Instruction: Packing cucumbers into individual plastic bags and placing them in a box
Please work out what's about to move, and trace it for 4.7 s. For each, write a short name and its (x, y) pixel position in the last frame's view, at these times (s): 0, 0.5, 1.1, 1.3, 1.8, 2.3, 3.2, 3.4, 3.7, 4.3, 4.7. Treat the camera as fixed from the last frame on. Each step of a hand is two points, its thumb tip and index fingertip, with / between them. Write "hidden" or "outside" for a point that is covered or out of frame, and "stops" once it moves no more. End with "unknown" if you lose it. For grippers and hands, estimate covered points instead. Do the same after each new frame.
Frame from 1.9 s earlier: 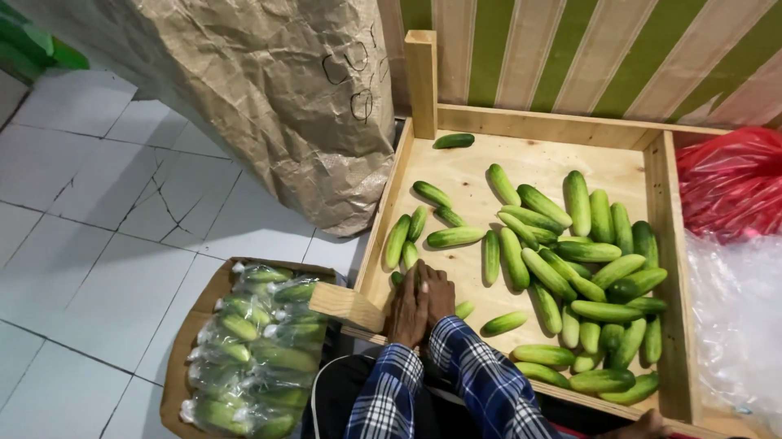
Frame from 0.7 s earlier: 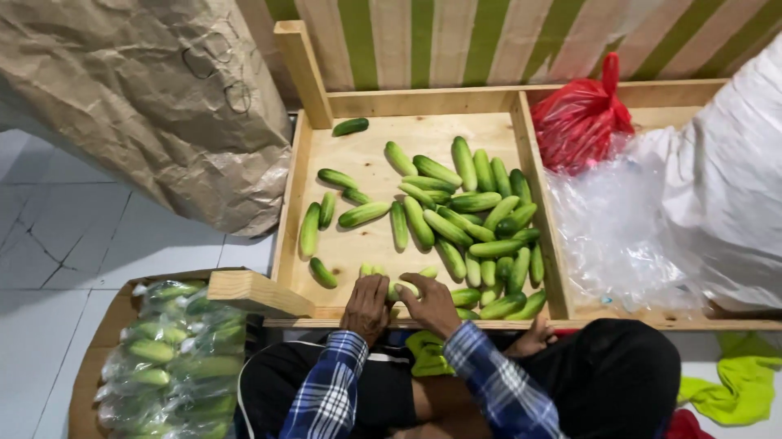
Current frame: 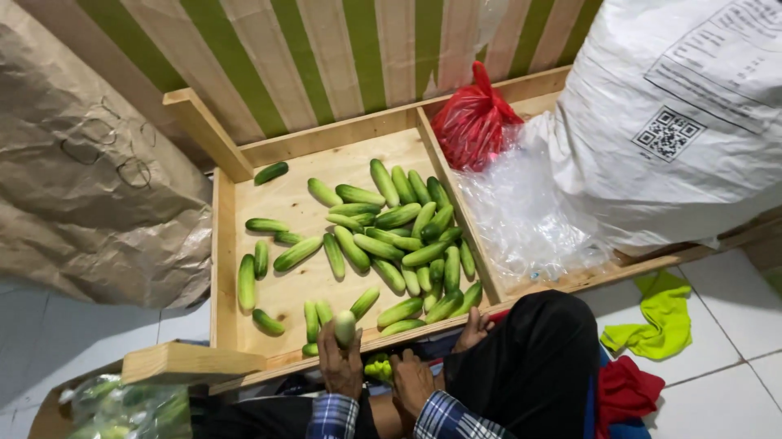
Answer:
pale green cucumber: (345, 328) (327, 337) (377, 388) (366, 366) (361, 367) (372, 367) (385, 367) (387, 384) (375, 358) (387, 374) (380, 354)
small neon yellow-green cloth: (380, 370) (423, 350) (378, 332) (367, 369) (361, 393) (382, 412) (388, 412) (400, 338) (374, 404) (397, 324) (381, 393)
left hand: (358, 332)/(336, 321) (316, 337)/(318, 319) (356, 367)/(357, 339) (339, 366)/(355, 329) (335, 359)/(351, 329) (356, 358)/(363, 336) (366, 362)/(377, 341) (368, 359)/(378, 334) (357, 350)/(382, 339) (365, 353)/(382, 336) (359, 356)/(391, 349)
right hand: (399, 387)/(396, 369) (428, 363)/(447, 316) (394, 335)/(386, 311) (395, 376)/(386, 351) (381, 419)/(374, 377) (404, 407)/(395, 383) (414, 417)/(404, 396) (426, 348)/(415, 323) (399, 417)/(387, 388) (415, 344)/(411, 321) (403, 406)/(394, 378)

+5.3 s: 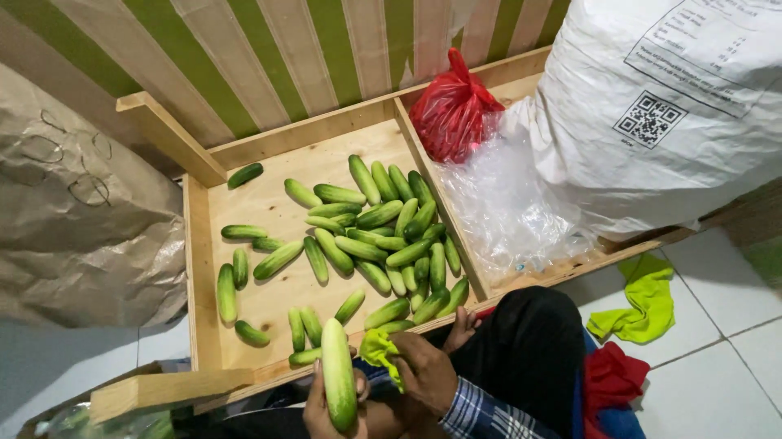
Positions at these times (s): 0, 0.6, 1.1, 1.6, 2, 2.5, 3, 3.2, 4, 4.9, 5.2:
pale green cucumber: (338, 374) (335, 373) (338, 369) (423, 255) (439, 227) (444, 221) (410, 252) (368, 295) (329, 344) (304, 346) (371, 316)
small neon yellow-green cloth: (380, 352) (401, 376) stops
small clear plastic bag: hidden hidden hidden hidden (469, 208) (467, 217) (426, 237) (390, 275) (349, 314) (313, 312) (353, 317)
left hand: (312, 364)/(344, 348) (314, 368)/(351, 356) (316, 366)/(356, 356) (409, 242)/(422, 241) (455, 212)/(444, 222) (458, 209)/(450, 215) (430, 238)/(418, 241) (381, 277)/(372, 281) (336, 323)/(330, 321) (313, 322)/(304, 322) (380, 317)/(362, 307)
right hand: (396, 356)/(389, 339) (456, 252)/(458, 250) (469, 222)/(464, 214) (460, 223)/(464, 216) (471, 214)/(475, 205) (475, 203)/(467, 202) (431, 230)/(430, 223) (402, 276)/(396, 260) (377, 320)/(367, 293) (389, 283)/(385, 279) (372, 326)/(369, 308)

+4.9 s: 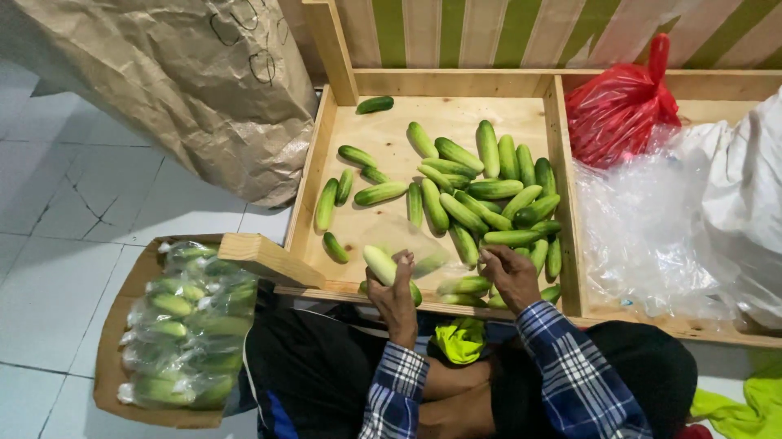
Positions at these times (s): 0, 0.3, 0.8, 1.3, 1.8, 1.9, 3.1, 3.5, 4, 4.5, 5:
pale green cucumber: (390, 273) (457, 274) (481, 270) (486, 269) (474, 280) (470, 285) (458, 277) (471, 299) (453, 288) (450, 280) (437, 274)
small clear plastic bag: (409, 248) (440, 268) (462, 253) (436, 273) (424, 256) (427, 262) (418, 265) (426, 268) (427, 263) (441, 274) (436, 272)
left hand: (407, 256)/(397, 253) (464, 280)/(452, 263) (456, 277)/(440, 261) (423, 268)/(423, 272) (451, 284)/(431, 280) (435, 280)/(432, 280) (418, 289)/(416, 281) (415, 278)/(416, 268) (438, 273)/(441, 263) (441, 267)/(445, 261) (411, 263)/(412, 237)
right hand: (485, 253)/(481, 248) (456, 284)/(458, 267) (485, 255)/(477, 245) (454, 276)/(466, 241) (451, 284)/(461, 270) (444, 292)/(454, 275) (430, 285)/(450, 261) (461, 314)/(471, 272) (449, 310)/(455, 279) (452, 294)/(455, 266) (460, 267)/(456, 268)

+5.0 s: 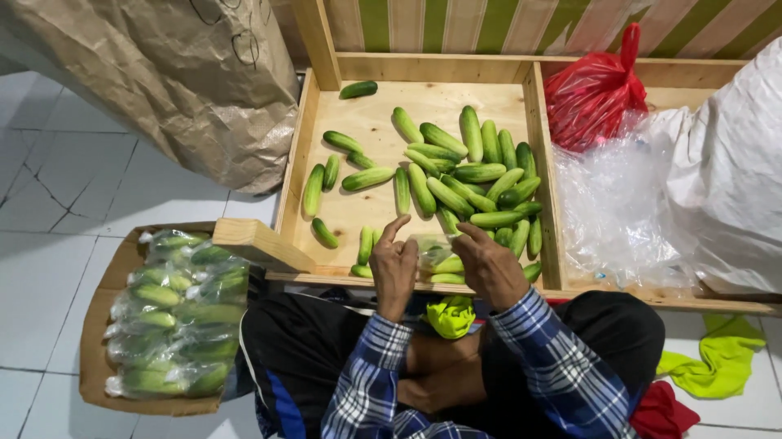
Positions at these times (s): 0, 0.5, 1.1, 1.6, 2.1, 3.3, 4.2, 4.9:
pale green cucumber: (435, 255) (443, 250) (435, 249) (435, 246) (431, 245) (426, 255) (418, 253) (420, 275)
small clear plastic bag: (434, 252) (435, 247) (439, 243) (434, 240) (431, 241) (426, 249) (419, 249) (420, 268)
left hand: (410, 245)/(410, 220) (413, 239)/(421, 229) (422, 232)/(431, 222) (406, 221)/(412, 227) (413, 230)/(410, 233) (417, 234)/(413, 229) (428, 233)/(428, 232) (429, 256)/(420, 221)
right hand: (456, 247)/(453, 248) (462, 236)/(461, 239) (464, 229)/(468, 221) (459, 228)/(449, 221) (456, 226)/(449, 216) (441, 231)/(440, 224) (431, 244)/(432, 231) (439, 246)/(439, 235)

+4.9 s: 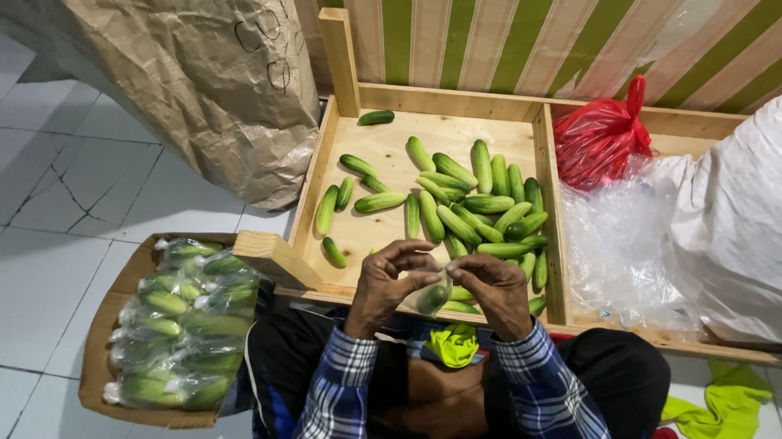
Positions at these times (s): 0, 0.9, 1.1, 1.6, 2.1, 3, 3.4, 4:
pale green cucumber: (431, 298) (445, 284) (446, 286) (445, 289) (438, 305) (428, 326) (429, 324) (444, 337)
small clear plastic bag: (431, 291) (450, 276) (451, 276) (448, 280) (438, 299) (432, 313) (431, 313) (444, 325)
left hand: (442, 280)/(435, 246) (451, 266)/(459, 257) (453, 269)/(455, 260) (461, 272)/(445, 251) (460, 272)/(455, 263) (449, 273)/(450, 281) (440, 272)/(443, 274) (445, 275)/(442, 272)
right hand: (451, 271)/(452, 260) (456, 269)/(459, 260) (459, 266)/(461, 262) (457, 272)/(456, 267) (457, 281)/(459, 264) (457, 274)/(454, 262) (463, 275)/(463, 239) (462, 285)/(459, 261)

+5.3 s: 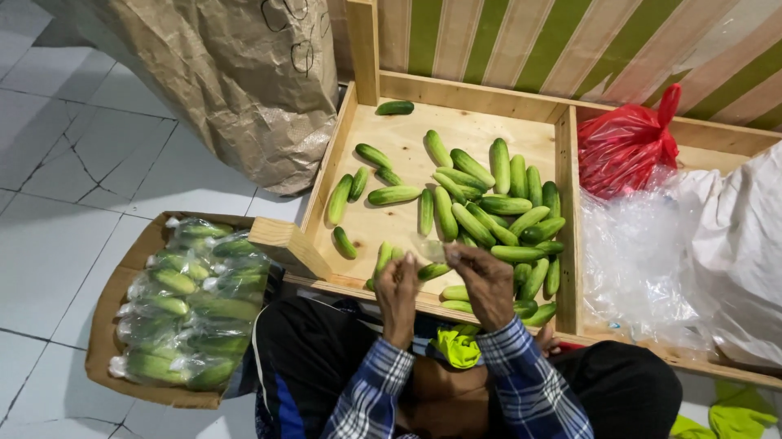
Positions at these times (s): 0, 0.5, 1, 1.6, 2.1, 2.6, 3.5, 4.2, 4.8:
pale green cucumber: (430, 251) (433, 283) (432, 286) (438, 286) (439, 294) (428, 294) (428, 294) hidden hidden
small clear plastic bag: (429, 251) (433, 292) (431, 294) (435, 295) (437, 301) (428, 300) (426, 288) (406, 292) (413, 296)
left hand: (410, 256)/(420, 266) (432, 310)/(450, 304) (427, 315)/(439, 308) (425, 323)/(442, 322) (431, 327)/(441, 326) (429, 317)/(438, 316) (417, 284)/(422, 275) (409, 290)/(409, 285) (409, 298)/(402, 295)
right hand: (444, 256)/(448, 246) (451, 337)/(449, 332) (447, 346)/(446, 342) (450, 347)/(449, 341) (448, 349)/(448, 345) (444, 344)/(442, 340) (428, 283)/(424, 278) (424, 294)/(416, 281) (416, 288)/(420, 279)

